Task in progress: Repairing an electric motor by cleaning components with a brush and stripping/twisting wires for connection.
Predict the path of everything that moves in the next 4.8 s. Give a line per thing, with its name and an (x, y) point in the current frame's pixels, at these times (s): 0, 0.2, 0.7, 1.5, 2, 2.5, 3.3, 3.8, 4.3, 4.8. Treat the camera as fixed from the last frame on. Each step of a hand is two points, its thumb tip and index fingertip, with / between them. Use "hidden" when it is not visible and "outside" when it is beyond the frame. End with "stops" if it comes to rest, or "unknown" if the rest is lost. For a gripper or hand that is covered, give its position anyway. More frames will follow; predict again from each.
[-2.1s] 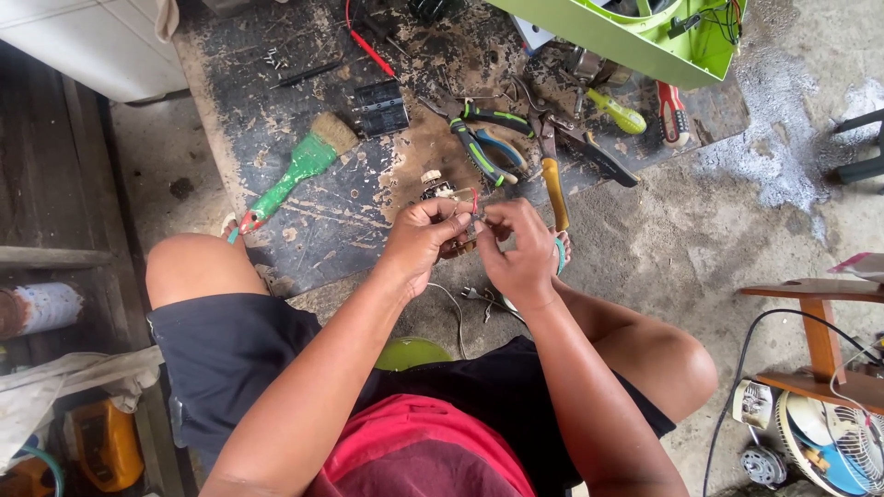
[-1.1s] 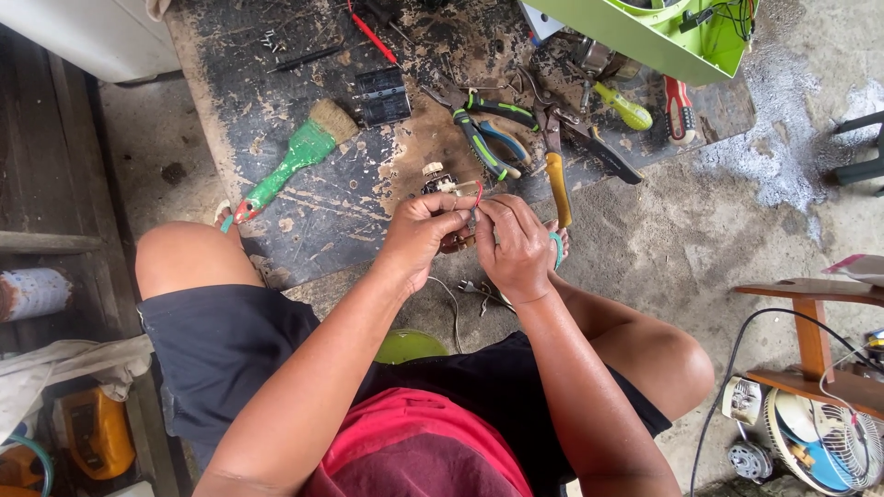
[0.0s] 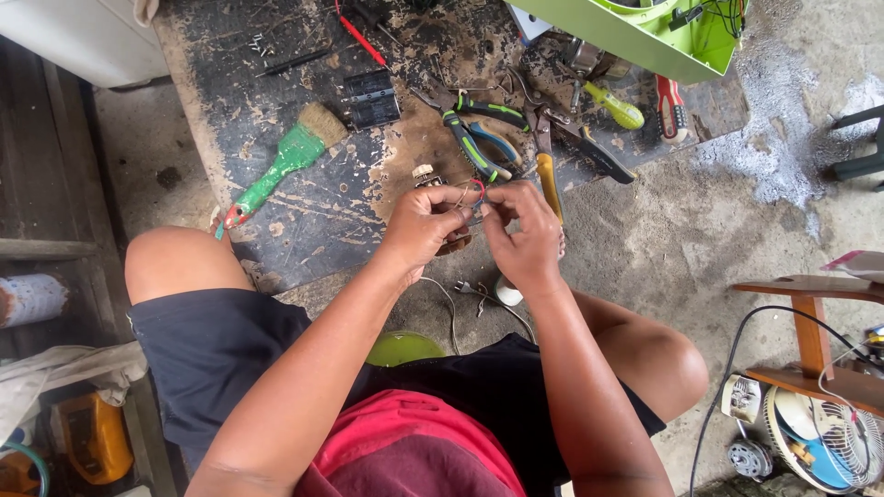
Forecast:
small electric motor with lead wires: (441, 207) (442, 207) (442, 208) (440, 205) (428, 212) (422, 209) (413, 205) (402, 218) (416, 218) (414, 217)
white power cord: (447, 298) (448, 297) (450, 295) (445, 296) (399, 306) (340, 285) (313, 298) (310, 295) (318, 293) (319, 297)
left hand: (471, 208)/(474, 191) (476, 211)/(479, 196) (470, 210)/(478, 194) (463, 217)/(467, 205) (375, 223)/(382, 212) (393, 238)/(401, 232) (383, 212)/(383, 206) (388, 208)/(392, 200) (406, 212)/(406, 203) (406, 215)/(405, 209)
right hand: (489, 204)/(488, 199) (488, 202)/(486, 201) (490, 210)/(489, 213) (490, 213)/(487, 219) (443, 219)/(440, 221) (405, 213)/(408, 213) (402, 202)/(397, 201) (406, 199)/(399, 197) (418, 199)/(420, 200) (421, 202)/(424, 206)

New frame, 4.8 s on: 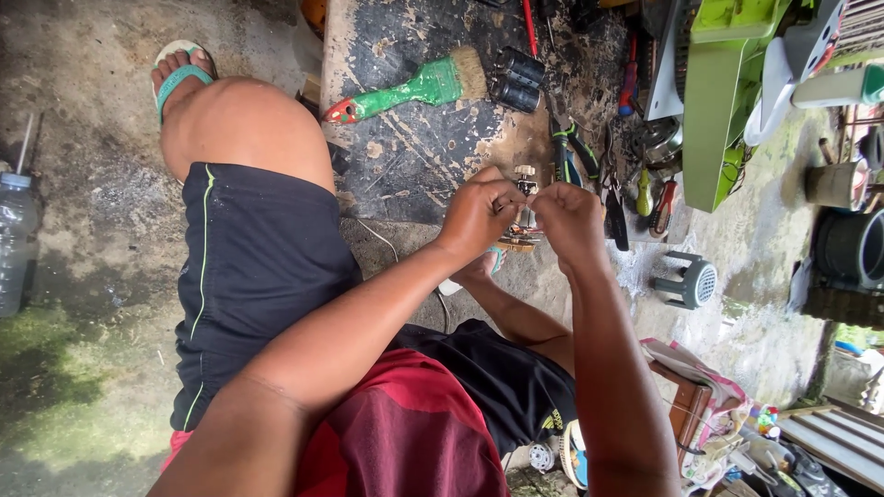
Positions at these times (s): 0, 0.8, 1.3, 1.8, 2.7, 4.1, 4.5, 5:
left hand: (519, 208)/(524, 204) (519, 207)/(524, 206) (518, 209)/(522, 209) (514, 217)/(514, 222) (514, 213)/(522, 204) stops

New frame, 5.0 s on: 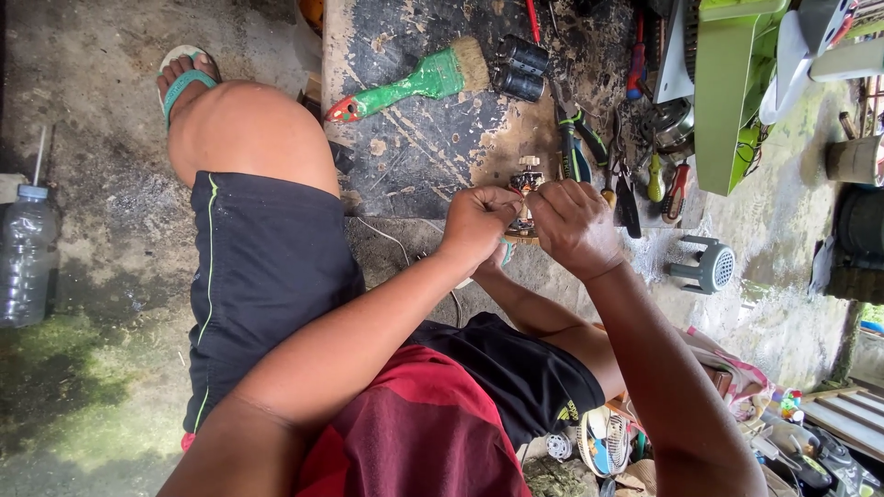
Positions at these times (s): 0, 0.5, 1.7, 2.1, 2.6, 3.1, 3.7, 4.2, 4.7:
small electric motor with lead wires: (525, 202) (525, 200) (540, 197) (537, 201) (545, 203) (546, 207) (526, 201) stops
white power cord: (385, 236) (399, 238) (413, 230) (418, 228) (433, 231) (405, 276) (414, 224) stops
left hand: (518, 207)/(527, 199) (513, 210)/(517, 202) (505, 203)/(510, 204) (495, 202)/(500, 206) (518, 239)/(515, 232) (503, 148)/(502, 139) (471, 132)/(472, 130) (461, 145)/(469, 127) (456, 150)/(468, 126)
right hand: (537, 198)/(532, 200) (534, 210)/(528, 207) (523, 227)/(526, 221) (558, 244)/(561, 239) (570, 215)/(569, 209) (589, 182)/(608, 159) (578, 273)/(581, 263) (507, 261)/(506, 248) (496, 269)/(498, 256)

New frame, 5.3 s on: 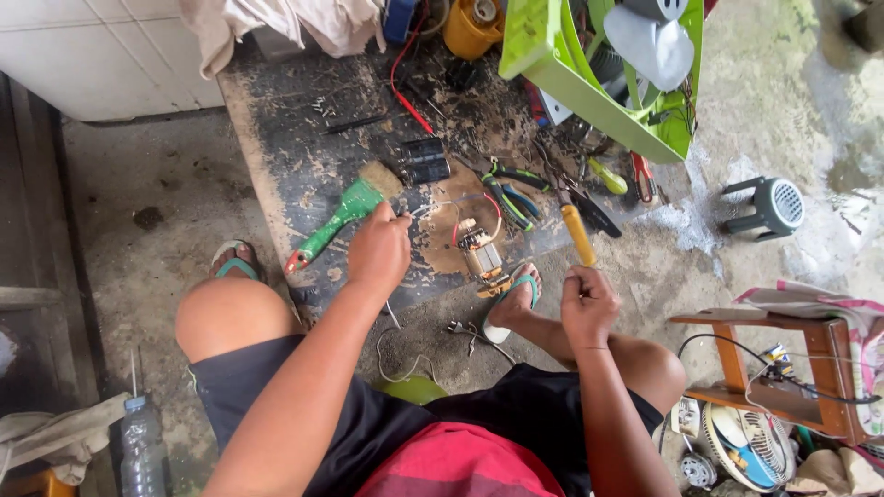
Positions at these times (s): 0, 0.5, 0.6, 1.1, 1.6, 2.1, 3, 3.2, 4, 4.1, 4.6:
yellow utility knife: (577, 235) (568, 192) (525, 209) (521, 205) hidden hidden (563, 218) stops
white power cord: (392, 316) (390, 315) (386, 314) (390, 311) (390, 309) (392, 314) (395, 310) (394, 312) (379, 355) stops
strip of black electrical tape: hidden (563, 209) (556, 213) hidden hidden hidden (426, 271) (426, 274) (416, 293) stops
left hand: (404, 234)/(410, 221) (404, 226)/(408, 232) (402, 230)/(406, 233) (402, 233)/(408, 226) (400, 233)/(404, 225) (401, 232)/(403, 221) (428, 258)/(424, 259) (429, 265)/(422, 261) (427, 267)/(429, 256) stops
right hand: (571, 275)/(567, 271) (573, 223)/(567, 243) (562, 234)/(554, 253) (520, 209)/(538, 182) (520, 145)/(520, 143) (502, 144)/(501, 140) (433, 268)/(433, 266) (432, 273)/(433, 270) (437, 274)/(441, 270) stops

